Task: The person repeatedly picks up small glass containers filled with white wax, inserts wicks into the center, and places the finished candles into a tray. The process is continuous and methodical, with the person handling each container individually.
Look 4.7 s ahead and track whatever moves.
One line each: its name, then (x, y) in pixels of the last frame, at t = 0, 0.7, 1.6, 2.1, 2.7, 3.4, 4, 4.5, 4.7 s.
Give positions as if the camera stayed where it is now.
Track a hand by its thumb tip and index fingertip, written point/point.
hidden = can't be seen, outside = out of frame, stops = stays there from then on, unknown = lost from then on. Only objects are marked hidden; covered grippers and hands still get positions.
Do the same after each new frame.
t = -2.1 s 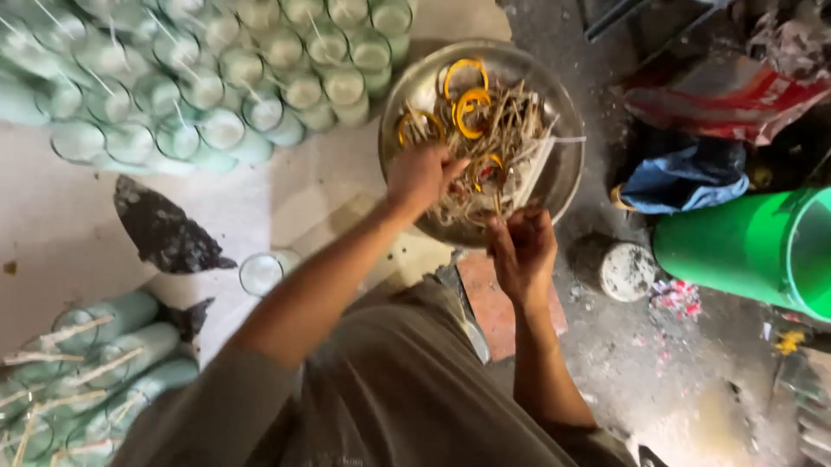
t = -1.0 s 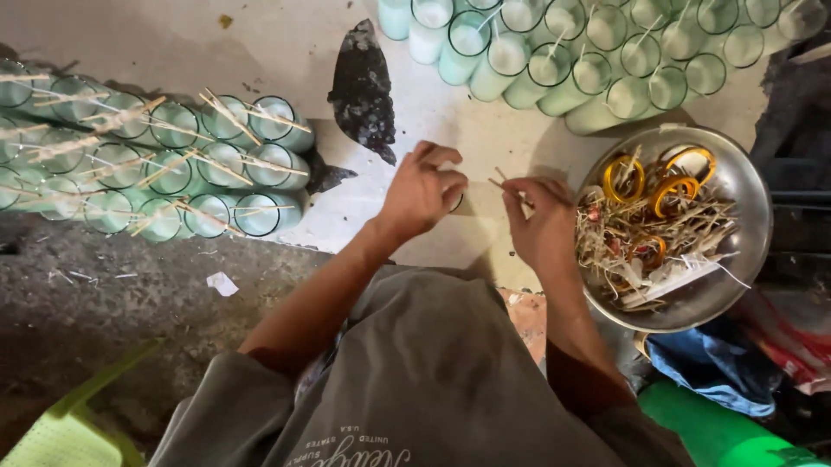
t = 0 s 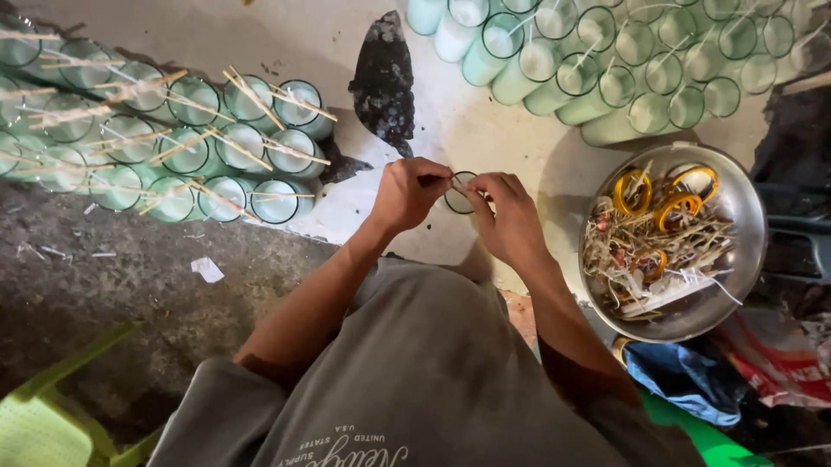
glass candle with white wax: (462, 193) (359, 108) (355, 115) stops
glass candle with white wax: (496, 47) (496, 47) (488, 107) (484, 195) stops
thin wooden wick-holder stick: (461, 188) (350, 101) (357, 110) stops
thin wooden wick-holder stick: hidden hidden hidden hidden hidden (580, 166) (524, 188) (494, 192) (491, 188)
left hand: (449, 184)/(454, 177) (382, 225)/(367, 231) (494, 124)/(482, 128) (607, 226)/(615, 210) (697, 241)/(695, 240) (571, 169)/(577, 153) (481, 183)/(484, 180) (475, 184)/(478, 177) (473, 182)/(478, 176)
right hand: (469, 193)/(470, 187) (344, 130)/(338, 57) (661, 200)/(663, 201) (699, 178)/(699, 175) (709, 303)/(730, 303) (579, 184)/(576, 175) (524, 201)/(521, 194) (488, 195)/(497, 180) (490, 190)/(493, 183)

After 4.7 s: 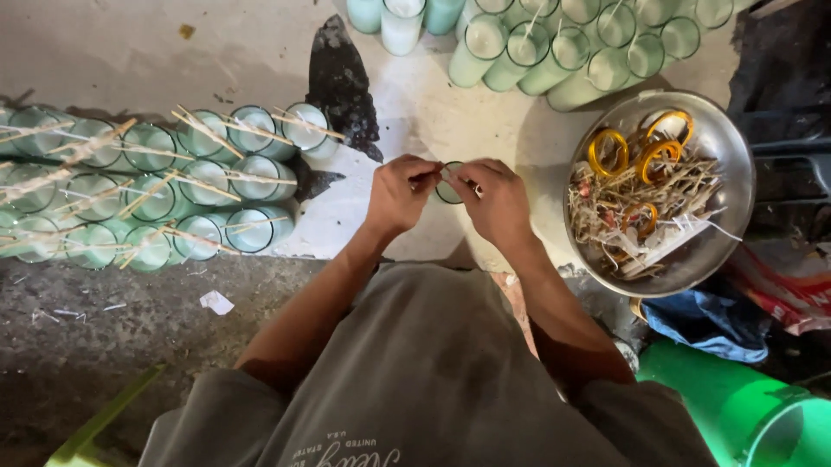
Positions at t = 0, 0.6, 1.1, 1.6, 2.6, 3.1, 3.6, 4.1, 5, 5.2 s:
glass candle with white wax: (452, 183) (376, 179) (310, 179) stops
glass candle with white wax: (479, 48) (479, 48) (479, 48) (479, 48) (460, 146) (461, 148) (455, 153) (461, 164) stops
thin wooden wick-holder stick: (454, 178) (369, 175) (302, 182) (304, 180) stops
left hand: (436, 175)/(440, 167) (369, 229)/(358, 225) (349, 243)/(340, 228) (445, 168)/(438, 156) (468, 181)/(433, 169) (472, 175)/(457, 125) (468, 181)/(452, 127) (514, 173)/(521, 136) (612, 225)/(624, 202) (699, 186)/(701, 158)
right hand: (454, 179)/(455, 172) (358, 202)/(362, 141) (291, 208)/(299, 157) (514, 172)/(554, 156) (453, 134)/(455, 129) (491, 138)/(496, 134) (629, 180)/(628, 179) (710, 204)/(718, 203) (695, 167)/(704, 169) (659, 199)/(661, 200)

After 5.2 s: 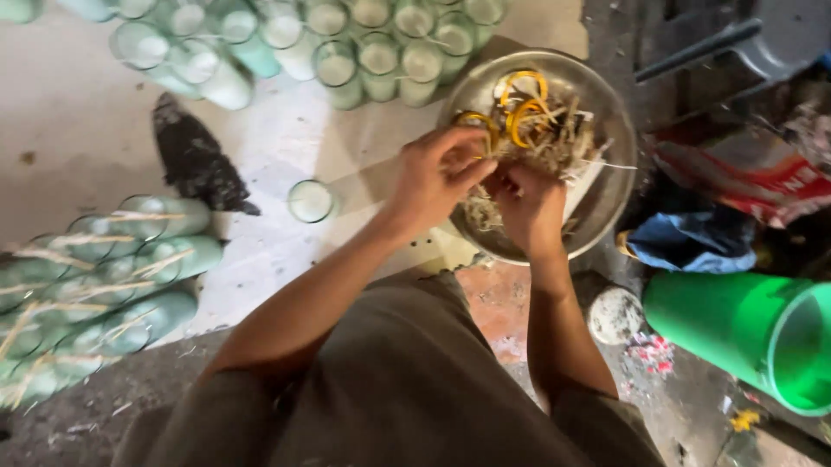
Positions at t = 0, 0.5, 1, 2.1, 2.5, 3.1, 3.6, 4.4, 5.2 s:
glass candle with white wax: (312, 201) (312, 201) (312, 201) (312, 201) (288, 237) (200, 309) (191, 315) stops
glass candle with white wax: (339, 73) (339, 73) (339, 73) (339, 73) (339, 73) (339, 73) (339, 73) (338, 100) (331, 225)
thin wooden wick-holder stick: hidden (308, 171) (304, 190) (266, 210) (247, 249) (186, 310) (185, 321) stops
left hand: (497, 165)/(486, 137) (301, 179)/(299, 156) (277, 206)/(280, 196) (275, 205)/(275, 197) (269, 293)/(262, 291) (214, 316)/(221, 343) (220, 318)/(230, 336) (346, 121)/(332, 125) (479, 219)/(483, 203)
right hand: (493, 178)/(494, 180) (323, 190)/(313, 183) (328, 197)/(324, 200) (286, 207)/(281, 202) (273, 263)/(247, 203) (162, 315)/(165, 277) (182, 210)/(182, 209) (585, 148)/(591, 148) (615, 164)/(628, 143)

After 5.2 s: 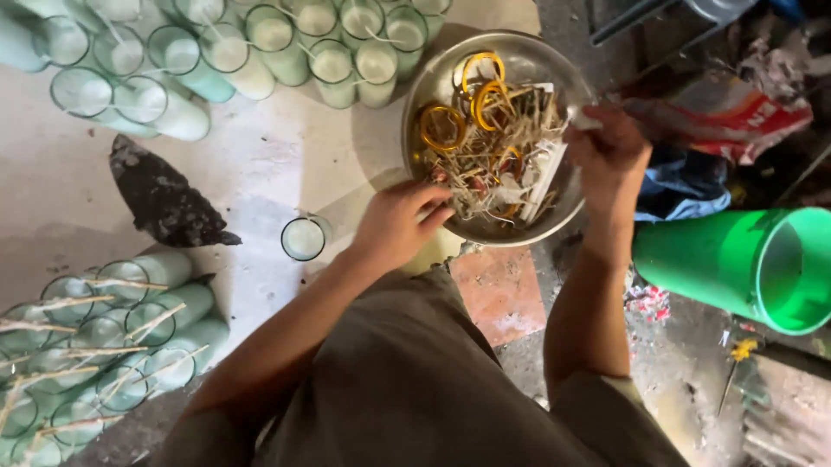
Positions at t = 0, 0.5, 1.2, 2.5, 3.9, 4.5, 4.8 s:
glass candle with white wax: (305, 237) (305, 237) (305, 237) (305, 237) (305, 237) (205, 244) (173, 254)
thin wooden wick-holder stick: hidden (542, 189) (504, 197) (285, 210) (278, 251) (183, 252) (153, 260)
left hand: (450, 211)/(451, 195) (527, 204)/(519, 201) (496, 235)/(480, 237) (276, 224)/(268, 207) (267, 250)/(272, 252) (175, 348)/(160, 365) (217, 247)/(199, 246)
right hand: (573, 134)/(583, 111) (560, 182)/(573, 172) (520, 169)/(524, 164) (301, 225)/(284, 222) (277, 259)/(273, 257) (202, 279)/(145, 224) (180, 297)/(131, 234)

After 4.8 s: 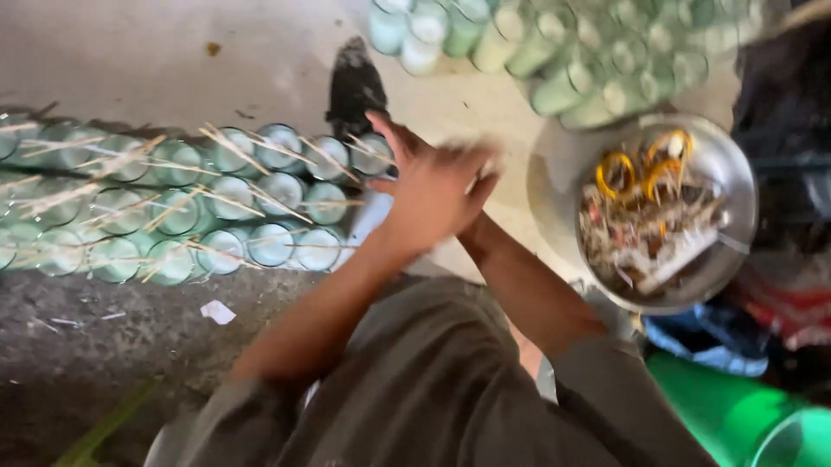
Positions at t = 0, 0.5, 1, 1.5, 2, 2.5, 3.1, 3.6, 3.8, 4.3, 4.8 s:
glass candle with white wax: (567, 86) (574, 81) (513, 190) (505, 199) stops
thin wooden wick-holder stick: hidden hidden (683, 228) (680, 226) (653, 210) (626, 195) (556, 171) (505, 189) (507, 196) stops
left hand: (489, 169)/(484, 160) (558, 104)/(569, 81) (512, 215)/(507, 214) (711, 242)/(681, 254) (670, 242)/(661, 210) (621, 182)/(624, 167) (496, 197)/(503, 195) (494, 188)/(491, 181) (487, 190)/(494, 192) (494, 194)/(502, 191) (485, 195)/(492, 190)
right hand: (369, 193)/(375, 119) (704, 226)/(704, 225) (693, 234)/(699, 233) (683, 250)/(690, 243) (728, 316)/(727, 311) (634, 216)/(643, 212) (572, 189)/(560, 184) (514, 203)/(506, 193) (505, 198)/(507, 183) (523, 196)/(519, 190) (524, 200)/(519, 197)

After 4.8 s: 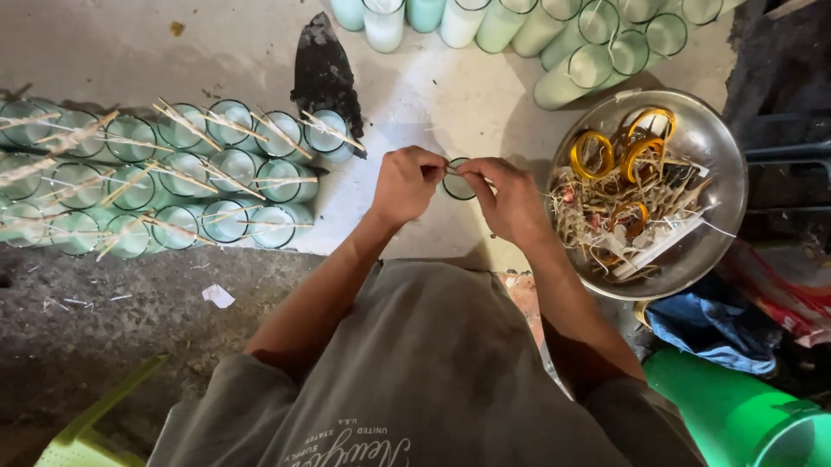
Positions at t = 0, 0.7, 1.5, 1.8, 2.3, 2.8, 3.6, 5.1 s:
glass candle with white wax: (460, 179) (460, 179) (342, 181) (330, 183) stops
glass candle with white wax: (576, 75) (576, 75) (576, 75) (576, 75) (584, 77) (524, 113) (500, 165) (500, 165)
thin wooden wick-holder stick: (456, 171) (463, 175) (338, 181) (335, 183) stops
thin wooden wick-holder stick: hidden hidden hidden hidden (691, 222) (660, 213) (594, 194) (541, 147)
left hand: (438, 171)/(445, 167) (443, 170)/(446, 166) (374, 261)/(365, 257) (378, 261)/(378, 262) (573, 103)/(599, 57) (525, 134)/(515, 138) (592, 193)/(599, 174) (480, 164)/(488, 162)
right hand: (465, 173)/(461, 170) (482, 178)/(472, 176) (328, 204)/(340, 149) (335, 211)/(354, 166) (688, 229)/(694, 226) (660, 214)/(673, 227) (586, 217)/(598, 203) (545, 164)/(538, 152)

